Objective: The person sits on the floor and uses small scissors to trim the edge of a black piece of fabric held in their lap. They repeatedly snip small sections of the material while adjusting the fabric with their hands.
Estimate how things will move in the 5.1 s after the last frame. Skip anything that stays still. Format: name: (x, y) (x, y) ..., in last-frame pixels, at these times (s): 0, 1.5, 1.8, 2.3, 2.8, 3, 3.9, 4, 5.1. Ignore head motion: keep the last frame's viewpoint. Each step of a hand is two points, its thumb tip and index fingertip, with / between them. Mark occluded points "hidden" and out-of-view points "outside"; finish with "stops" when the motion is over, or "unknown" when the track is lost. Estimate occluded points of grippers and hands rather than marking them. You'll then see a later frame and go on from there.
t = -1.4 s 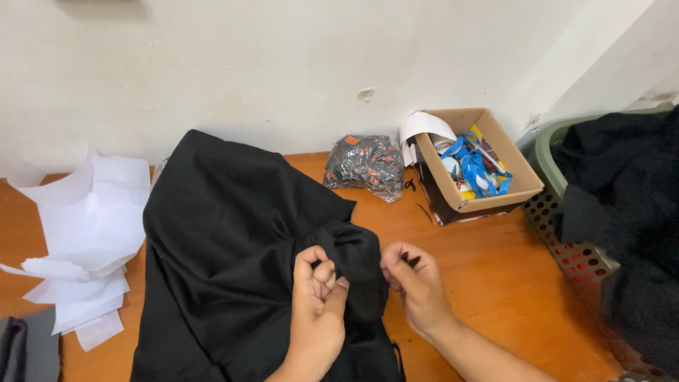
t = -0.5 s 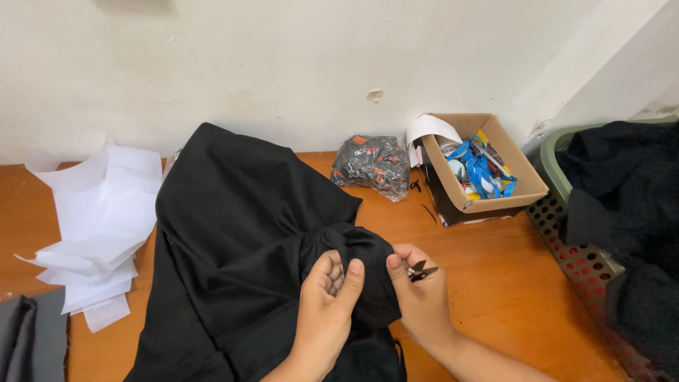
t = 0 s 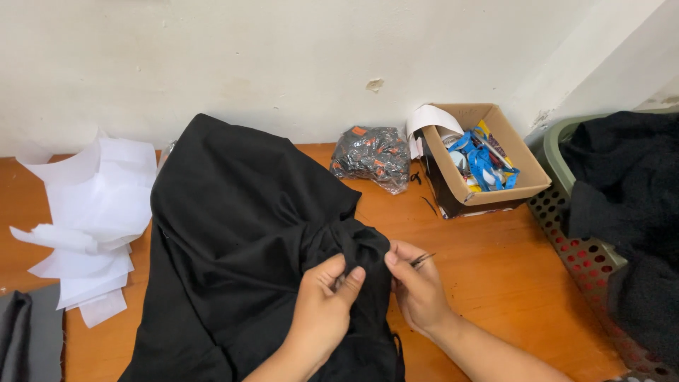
small thread snips: (417, 262) (409, 254) (401, 252) (396, 267) (414, 259) (404, 270) (411, 277) (412, 276) (406, 280)
left hand: (363, 269)/(352, 282) (358, 253)/(342, 291) (360, 253)/(339, 264) (343, 248)/(358, 258) (373, 268)/(367, 267) (359, 261)/(362, 263) (361, 258)/(353, 246) (359, 256)/(352, 245) (370, 276)/(357, 268)
right hand: (388, 250)/(389, 276) (388, 250)/(378, 256) (382, 246)/(372, 255) (376, 253)/(388, 282) (395, 244)/(408, 273) (385, 256)/(400, 281) (377, 259)/(379, 255) (380, 254)/(378, 254) (380, 263)/(375, 267)

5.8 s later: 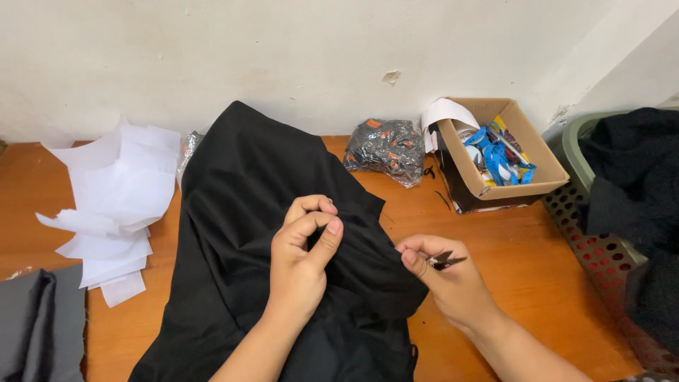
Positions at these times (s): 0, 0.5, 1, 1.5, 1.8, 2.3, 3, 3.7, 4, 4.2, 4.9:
small thread snips: (439, 261) (457, 252) (431, 287) (461, 263) (454, 241) (452, 237) (462, 228) (446, 238) (460, 226) (456, 236) (422, 243)
left hand: (338, 222)/(341, 232) (379, 268)/(377, 257) (377, 246)/(364, 234) (375, 250)/(363, 236) (380, 256)/(376, 239) (377, 249)/(374, 240) (378, 248)/(376, 242) (388, 262)/(385, 251) (385, 259)/(382, 249) (381, 255)/(379, 248) (380, 250)/(378, 245)
right hand: (400, 256)/(393, 259) (419, 242)/(406, 251) (383, 287)/(409, 252) (423, 244)/(420, 243) (414, 240)/(415, 238) (416, 241)/(415, 235) (438, 219)/(431, 233) (427, 232)/(430, 248) (436, 220)/(436, 234) (465, 223)/(444, 240) (430, 223)/(459, 253)

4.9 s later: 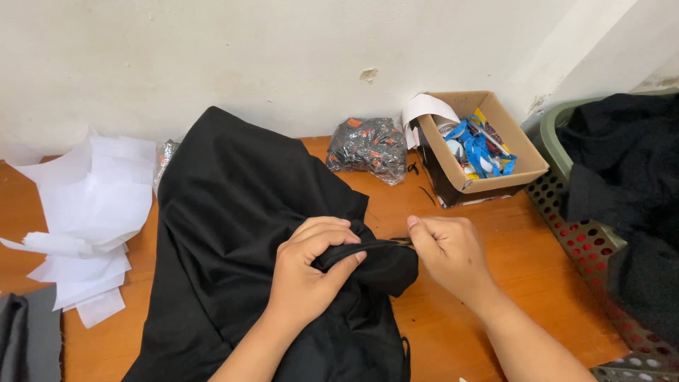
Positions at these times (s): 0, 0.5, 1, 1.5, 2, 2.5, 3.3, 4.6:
small thread snips: (405, 241) (403, 243) (412, 231) (401, 245) (421, 233) (406, 235) (378, 249) (382, 255)
left hand: (362, 251)/(359, 247) (362, 251)/(359, 246) (363, 252)/(359, 248) (363, 250)/(359, 248) (361, 249)/(356, 245) (372, 258)/(369, 246) (372, 258)/(370, 248) (375, 263)/(376, 255)
right hand: (412, 221)/(442, 249) (413, 221)/(439, 256) (421, 215)/(443, 250) (412, 224)/(436, 256) (404, 239)/(398, 238) (423, 228)/(401, 243) (388, 250)/(383, 248) (397, 234)/(397, 254)

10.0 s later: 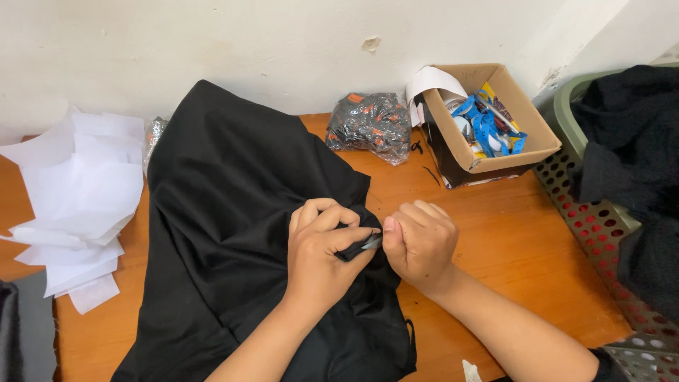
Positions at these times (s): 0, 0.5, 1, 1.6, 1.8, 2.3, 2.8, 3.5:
small thread snips: (375, 240) (416, 215) (482, 212) (446, 240) (434, 255) (414, 269) (417, 289) (430, 255)
left hand: (375, 239)/(374, 235) (369, 239)/(366, 230) (358, 236)/(342, 227) (362, 242)/(350, 234) (359, 241)/(349, 231) (338, 238)/(363, 233) (399, 258)/(383, 242) (389, 249)/(387, 242)
right hand: (393, 214)/(401, 245) (381, 254)/(413, 232) (419, 206)/(463, 226) (395, 232)/(437, 246) (385, 241)/(426, 253) (379, 238)/(406, 257) (399, 251)/(413, 269) (397, 235)/(421, 258)

